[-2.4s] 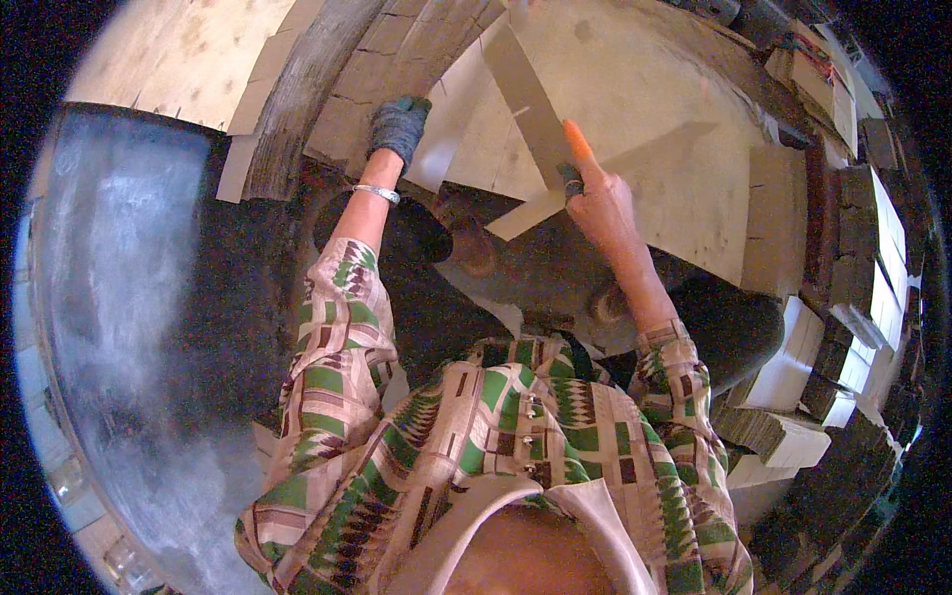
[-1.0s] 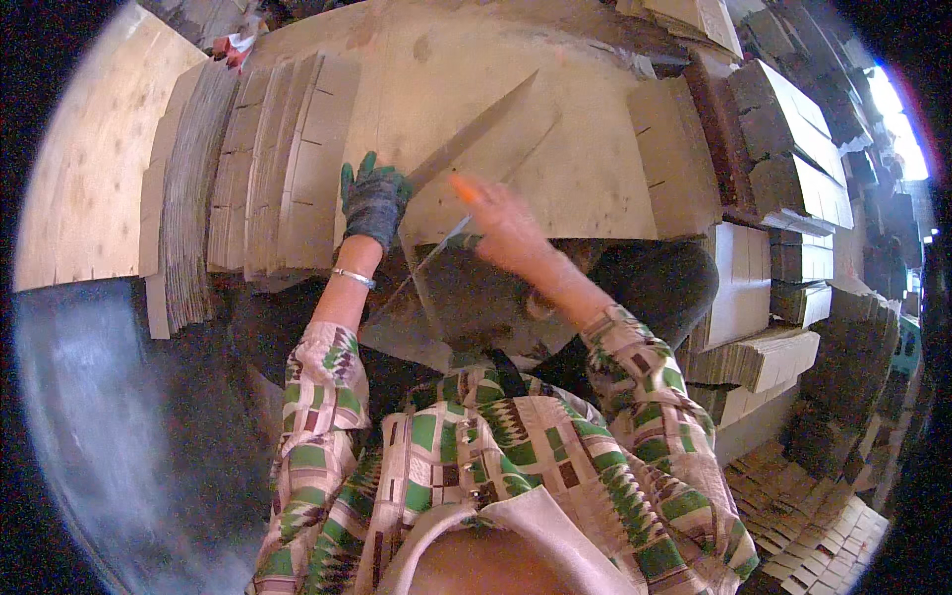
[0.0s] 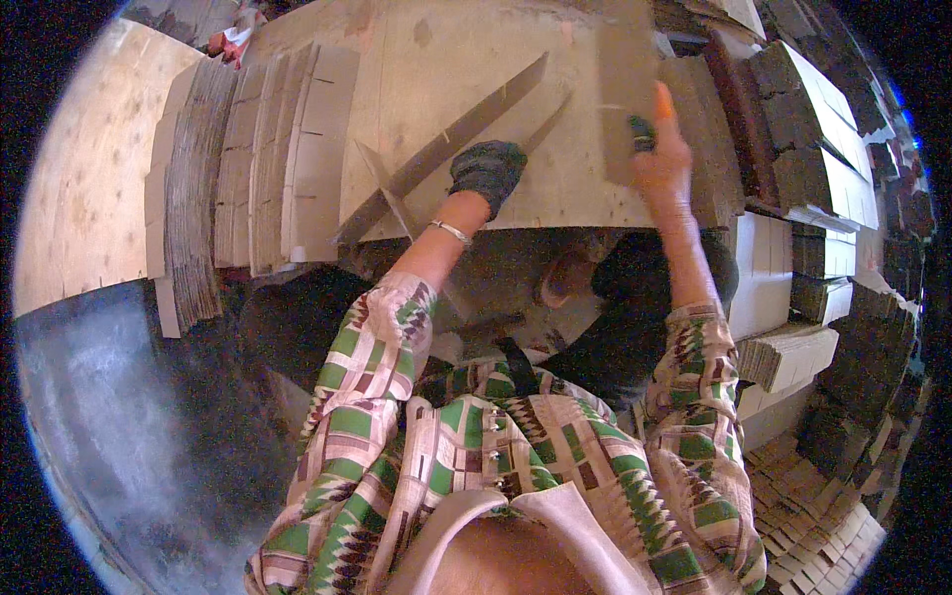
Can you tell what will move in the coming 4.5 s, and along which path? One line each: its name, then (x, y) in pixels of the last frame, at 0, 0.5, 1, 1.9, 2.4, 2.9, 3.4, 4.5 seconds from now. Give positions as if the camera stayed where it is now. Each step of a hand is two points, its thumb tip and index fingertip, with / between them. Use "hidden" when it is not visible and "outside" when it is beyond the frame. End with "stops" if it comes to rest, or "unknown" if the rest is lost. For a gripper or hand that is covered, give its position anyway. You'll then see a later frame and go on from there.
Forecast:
short slotted cardboard strip: (408, 226) (409, 219) (402, 214) (395, 208) (413, 231) (407, 219) (420, 209) (408, 183)
long slotted cardboard strip: (483, 201) (508, 183) (493, 196) (488, 199) (492, 203) (504, 187) (491, 191) (496, 188)
short slotted cardboard strip: (626, 89) (536, 119) (535, 122) (527, 131) (527, 120) (528, 130) (536, 116) (542, 112)
short slotted cardboard strip: hidden hidden hidden hidden hidden (686, 140) (636, 92) (487, 135)
left hand: (521, 158)/(513, 160) (514, 127)/(500, 119) (474, 131)/(470, 135) (471, 130)/(467, 134) (523, 178)/(511, 180) (504, 199)/(484, 179) (489, 195)/(482, 197) (481, 167)/(473, 165)
right hand: (647, 148)/(661, 89) (572, 178)/(561, 116) (565, 175)/(555, 119) (551, 164)/(537, 112) (563, 152)/(544, 109) (665, 150)/(677, 110) (663, 145)/(671, 96) (541, 197)/(515, 139)

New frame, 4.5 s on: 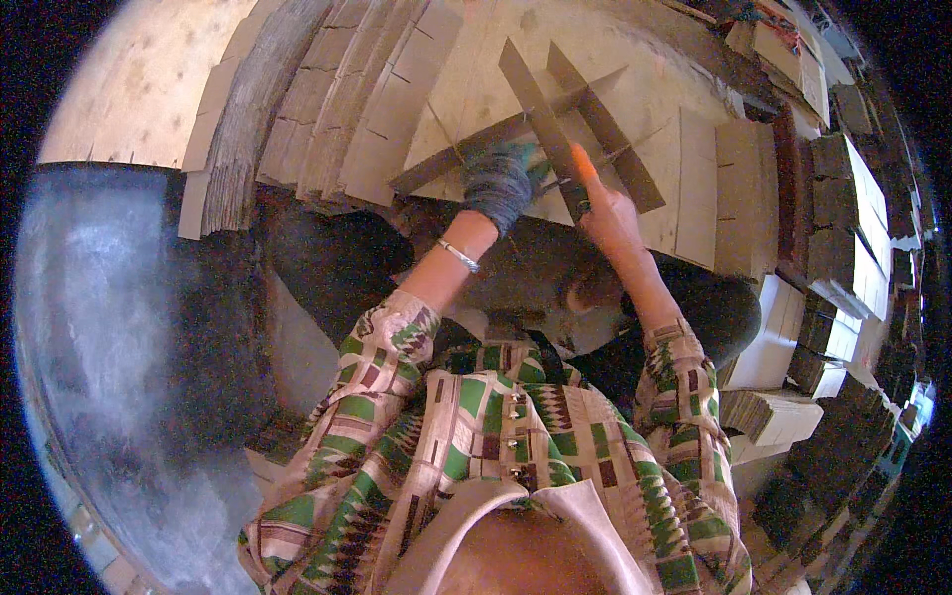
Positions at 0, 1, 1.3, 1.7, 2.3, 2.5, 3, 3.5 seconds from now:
short slotted cardboard strip: (460, 161) (487, 212) (484, 212) (484, 210) hidden hidden hidden hidden
long slotted cardboard strip: (544, 187) (535, 194) (539, 200) (533, 203) hidden hidden hidden hidden
short slotted cardboard strip: (550, 134) (538, 136) (538, 144) (547, 167) hidden hidden hidden hidden
short slotted cardboard strip: (696, 186) (696, 186) (696, 186) (696, 186) (702, 187) (692, 188) (593, 182) (559, 135)
left hand: (537, 163)/(527, 160) (490, 134)/(487, 140) (498, 140)/(491, 143) (477, 135)/(435, 110) (364, 102)/(369, 100) (209, 91)/(204, 86) (382, 154)/(333, 117) (404, 139)/(395, 141)
right hand: (586, 207)/(578, 144) (569, 174)/(557, 117) (564, 177)/(547, 126) (621, 165)/(639, 125) (671, 216)/(690, 202) (666, 231)/(692, 218) (621, 255)/(621, 213) (600, 212)/(607, 157)

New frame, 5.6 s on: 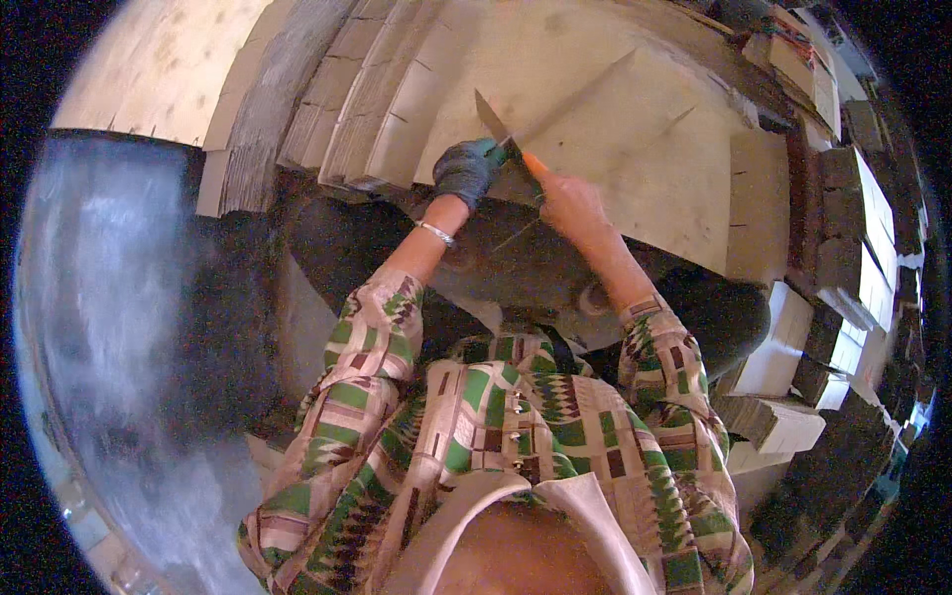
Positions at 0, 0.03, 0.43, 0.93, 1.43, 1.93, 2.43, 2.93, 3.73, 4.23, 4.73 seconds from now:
short slotted cardboard strip: (524, 167) (526, 166) (515, 211) (493, 212) (458, 207) (460, 200) (453, 217) (454, 216) (487, 236) (492, 195) (494, 194)
long slotted cardboard strip: (595, 176) (598, 174) (567, 184) (546, 187) (521, 179) (544, 186) (536, 201) (537, 204) (538, 184) (544, 182) (550, 182)
long slotted cardboard strip: (535, 126) (534, 126) (526, 127) (532, 119) (489, 135) (484, 149) (477, 155) (490, 149) (506, 123) (505, 132) (510, 130)
short slotted cardboard strip: hidden hidden hidden (750, 190) (644, 110) (591, 107) (584, 110) (575, 135) (596, 122) (605, 120) (602, 116)
short slotted cardboard strip: hidden hidden hidden hidden hidden hidden hidden hidden (740, 147) (558, 126) (548, 149)
left hand: (510, 152)/(491, 154) (507, 147)/(486, 144) (505, 135)/(491, 126) (544, 145)/(525, 113) (566, 156)/(557, 154) (568, 127)/(555, 109) (526, 119)/(521, 125) (530, 120)/(521, 127) (533, 196)/(519, 168) (539, 192)/(531, 191) (541, 192)/(530, 191)
right hand: (551, 197)/(533, 155) (556, 196)/(540, 151) (586, 192)/(576, 170) (746, 222)/(756, 210) (671, 165)/(686, 116) (613, 167)/(617, 116) (607, 179)/(610, 125) (595, 176)/(581, 127) (736, 205)/(754, 175) (590, 196)/(592, 133) (575, 204)/(568, 151)

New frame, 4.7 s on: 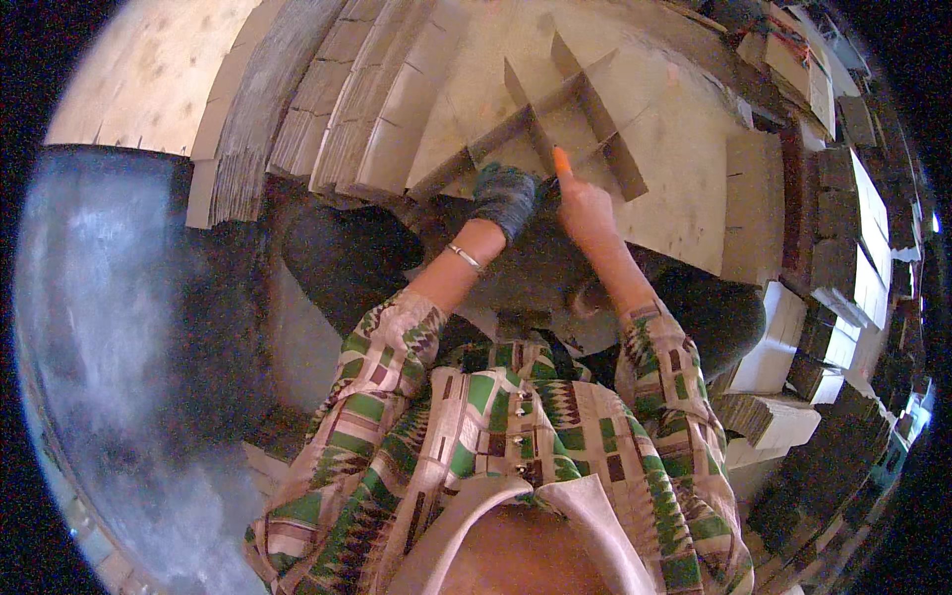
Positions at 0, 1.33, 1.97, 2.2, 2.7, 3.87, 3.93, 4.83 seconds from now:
long slotted cardboard strip: hidden hidden (391, 94) (434, 82) (557, 114) (623, 140) (617, 138) (599, 172)
short slotted cardboard strip: hidden hidden (754, 179) (730, 180) (727, 166) (563, 131) (557, 127) (530, 151)
left hand: (536, 192)/(526, 191) (290, 101)/(247, 84) (371, 137)/(360, 131) (410, 126)/(401, 123) (500, 148)/(490, 140) (435, 116)/(390, 74) (403, 116)/(363, 82) (517, 141)/(498, 140)
right hand: (571, 204)/(564, 151) (654, 218)/(670, 196) (757, 229)/(770, 220) (726, 219)/(734, 202) (722, 215)/(732, 209) (604, 169)/(611, 112) (593, 159)/(597, 103) (558, 196)/(539, 142)

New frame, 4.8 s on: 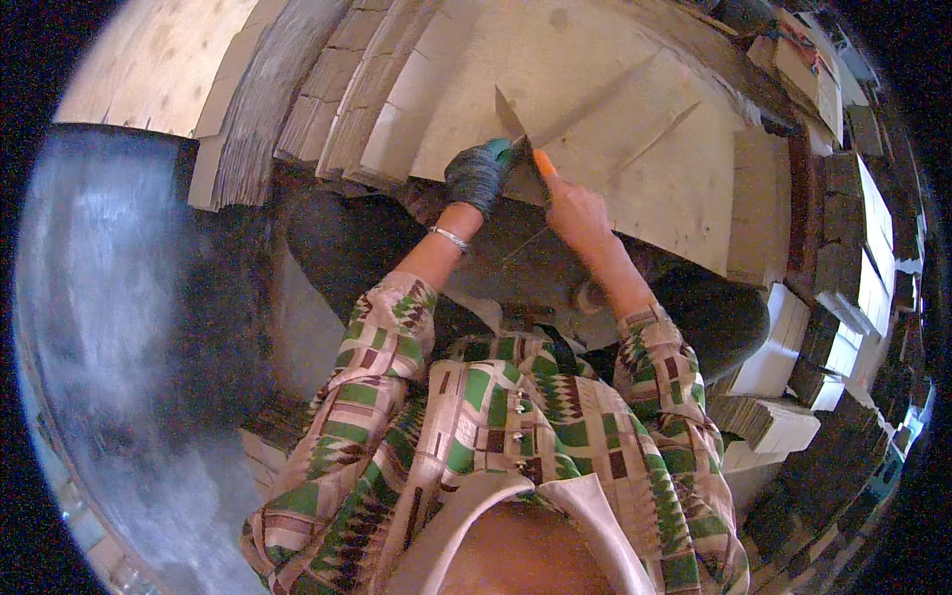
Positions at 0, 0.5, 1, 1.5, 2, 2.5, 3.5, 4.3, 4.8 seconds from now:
long slotted cardboard strip: (602, 181) (560, 195) (549, 190) (543, 177) (564, 183) (556, 195) (560, 188) (555, 194) hidden
short slotted cardboard strip: (535, 161) (511, 211) (485, 210) (464, 201) (467, 194) (461, 199) (498, 229) (495, 199) hidden
long slotted cardboard strip: (553, 129) (540, 133) (544, 130) (513, 130) (504, 142) (506, 140) (533, 126) (523, 132) hidden
short slotted cardboard strip: hidden hidden (760, 201) (661, 119) (615, 117) (608, 131) (618, 135) (616, 131) hidden
short slotted cardboard strip: hidden hidden hidden hidden hidden hidden (759, 157) (563, 161) hidden
left hand: (523, 152)/(505, 149) (515, 139)/(506, 125) (564, 157)/(543, 113) (576, 170)/(568, 166) (579, 119)/(567, 94) (541, 117)/(535, 120) (542, 185)/(530, 155) (541, 177)/(523, 149) (514, 154)/(512, 151)
right hand: (563, 204)/(544, 152) (584, 200)/(574, 176) (745, 233)/(764, 207) (673, 182)/(700, 127) (637, 198)/(645, 132) (630, 189)/(631, 127) (756, 213)/(776, 188) (610, 212)/(620, 160) (554, 155)/(545, 151)

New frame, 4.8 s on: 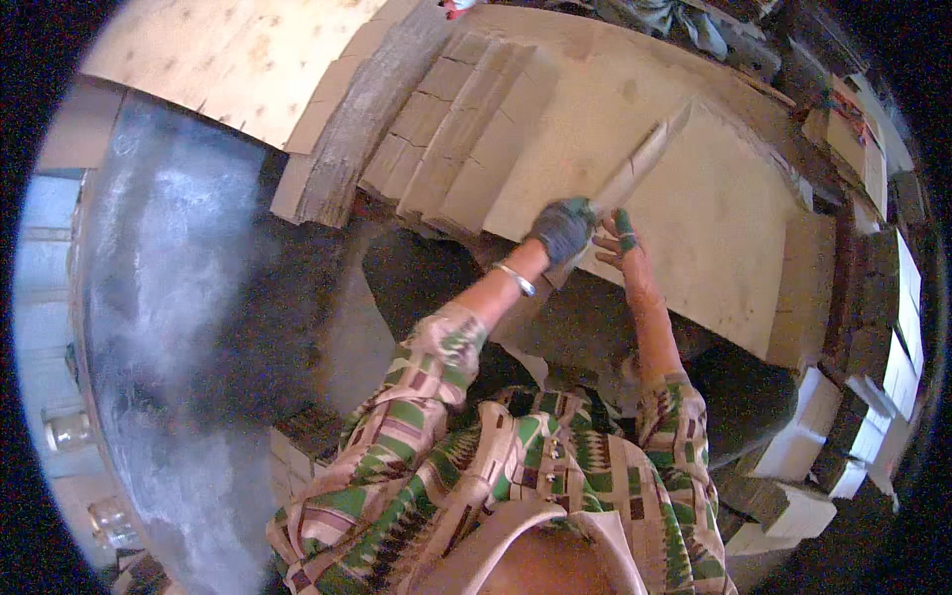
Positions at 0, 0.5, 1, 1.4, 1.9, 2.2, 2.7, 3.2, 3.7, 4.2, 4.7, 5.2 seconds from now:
long slotted cardboard strip: hidden hidden (498, 148) (516, 141) (626, 196) (619, 225) (642, 227) (648, 233) (671, 223) (661, 233) (654, 243) (659, 251)
short slotted cardboard strip: hidden hidden (806, 295) (776, 233) (805, 271) (711, 212) (617, 204) (621, 204) (618, 210) (597, 173) (595, 204) (599, 227)
long slotted cardboard strip: hidden hidden hidden hidden hidden hidden hidden hidden (500, 141) (527, 133) (610, 186) (608, 199)
left hand: (586, 215)/(584, 212) (349, 104)/(327, 93) (480, 201)/(460, 161) (504, 179)/(495, 167) (578, 228)/(577, 213) (597, 235)/(598, 224) (605, 250)/(611, 241) (605, 260)/(610, 252) (520, 182)/(485, 141) (504, 169)/(500, 166) (557, 211)/(559, 211) (588, 214)/(570, 199)
right hand: (623, 221)/(615, 217) (651, 287)/(651, 276) (797, 336)/(819, 316) (773, 302)/(785, 277) (803, 315)/(811, 306) (711, 289)/(741, 236) (647, 274)/(647, 220) (648, 281)/(647, 227) (656, 257)/(661, 201) (631, 242)/(627, 186) (619, 264)/(617, 204) (624, 262)/(618, 217)

